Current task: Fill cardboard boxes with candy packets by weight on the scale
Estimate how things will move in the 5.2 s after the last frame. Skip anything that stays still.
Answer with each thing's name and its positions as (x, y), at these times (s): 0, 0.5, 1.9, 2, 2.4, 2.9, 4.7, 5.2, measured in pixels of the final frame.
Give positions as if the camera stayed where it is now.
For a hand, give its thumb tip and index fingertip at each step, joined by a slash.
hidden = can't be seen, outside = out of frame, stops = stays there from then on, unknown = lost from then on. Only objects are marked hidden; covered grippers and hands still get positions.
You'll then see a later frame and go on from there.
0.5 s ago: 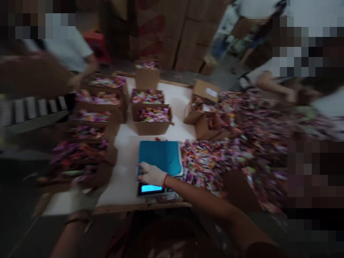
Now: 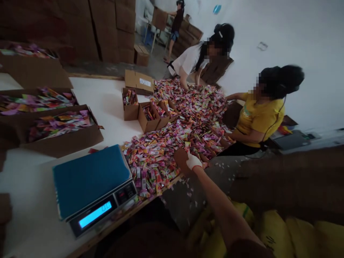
open cardboard box of candy packets: (189, 159) (128, 168) (92, 188) stops
right hand: (181, 159)/(185, 155) (132, 181)/(125, 182) (133, 161)/(124, 166) (153, 157)/(146, 153) (107, 174)/(105, 175) unknown

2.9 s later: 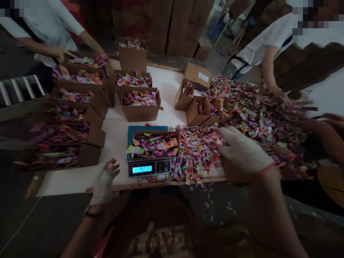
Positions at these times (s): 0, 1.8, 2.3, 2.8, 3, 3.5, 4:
open cardboard box of candy packets: (55, 158) hidden (61, 147) stops

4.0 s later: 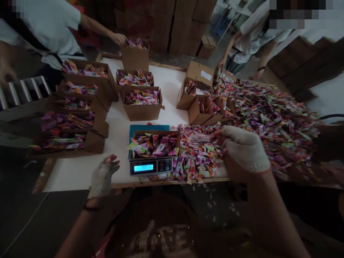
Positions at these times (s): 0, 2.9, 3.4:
open cardboard box of candy packets: (200, 110) (177, 129) (152, 137)
left hand: (112, 157)/(113, 157) (122, 141)/(119, 143) (105, 164)/(103, 162)
right hand: (220, 140)/(208, 138) (187, 145)/(188, 146) (179, 128)/(177, 124)

